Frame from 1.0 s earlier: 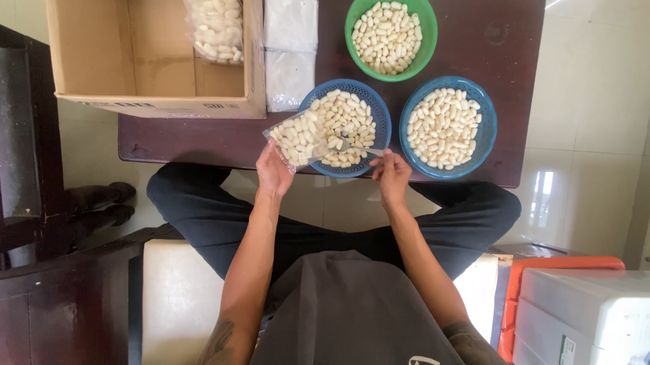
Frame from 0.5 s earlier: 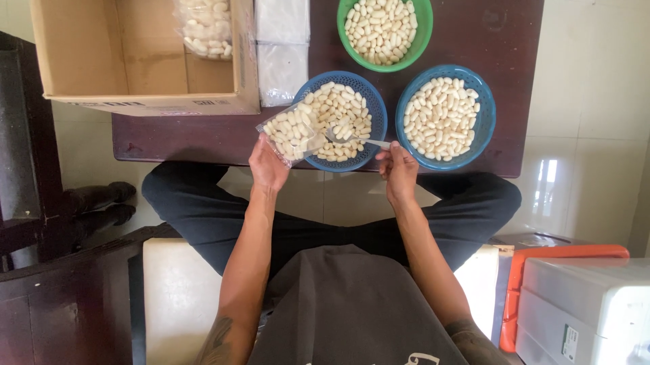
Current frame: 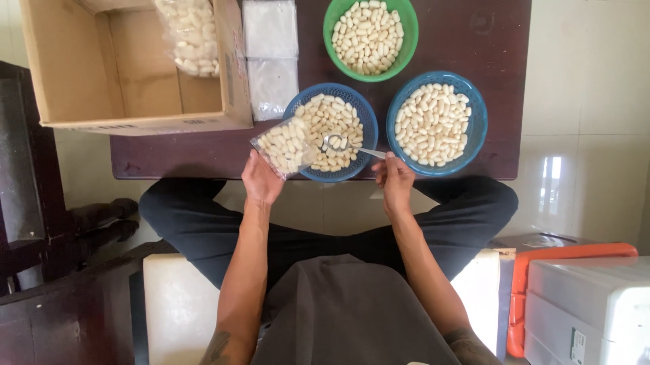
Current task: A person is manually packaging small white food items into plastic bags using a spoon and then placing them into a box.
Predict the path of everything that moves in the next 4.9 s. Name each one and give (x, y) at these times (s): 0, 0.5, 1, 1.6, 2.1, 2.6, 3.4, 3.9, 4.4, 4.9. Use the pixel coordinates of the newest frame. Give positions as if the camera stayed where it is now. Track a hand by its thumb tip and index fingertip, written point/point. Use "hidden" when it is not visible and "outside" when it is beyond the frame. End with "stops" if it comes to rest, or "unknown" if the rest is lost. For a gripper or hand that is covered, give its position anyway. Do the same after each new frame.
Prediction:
metal spoon: (360, 149) (358, 141) (339, 149) (338, 151) (359, 139) (348, 143) (353, 139) (343, 132) (349, 127) (333, 135)
clear plastic bag of white food pieces: (284, 147) (286, 145) (286, 145) (281, 146) (277, 148) (277, 146) (281, 147) (286, 149) (287, 146) (298, 153)
left hand: (251, 145)/(273, 127) (253, 147)/(272, 130) (258, 145)/(274, 130) (269, 148)/(273, 140) (281, 151)/(276, 137) (263, 142)/(274, 134) (264, 141)/(278, 133) (268, 141)/(286, 133) (269, 140)/(286, 131) (291, 156)/(294, 140)
right hand: (390, 152)/(377, 166) (393, 143)/(381, 155) (369, 152)/(359, 168) (372, 153)/(361, 168) (390, 143)/(376, 157) (370, 145)/(357, 156) (383, 145)/(371, 154) (380, 141)/(365, 152) (378, 140)/(362, 146) (344, 168)/(357, 141)

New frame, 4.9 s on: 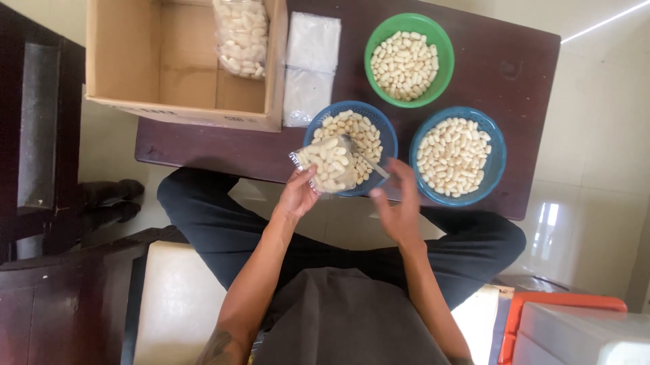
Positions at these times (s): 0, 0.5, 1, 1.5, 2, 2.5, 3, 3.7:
clear plastic bag of white food pieces: (327, 164) (332, 171) (349, 180) (309, 147) (219, 58) (229, 62) (229, 64) (228, 55)
left hand: (317, 166)/(322, 151) (318, 172)/(321, 159) (345, 179)/(344, 166) (293, 142)/(299, 141) (185, 59)/(179, 68) (249, 107)/(233, 99) (239, 107)/(227, 100) (231, 95)/(225, 96)
right hand: (372, 186)/(389, 162) (351, 187)/(353, 186) (371, 179)/(367, 178) (341, 146)/(342, 149) (257, 64)/(253, 62) (258, 58)/(258, 69) (258, 53)/(258, 67) (303, 65)/(311, 55)

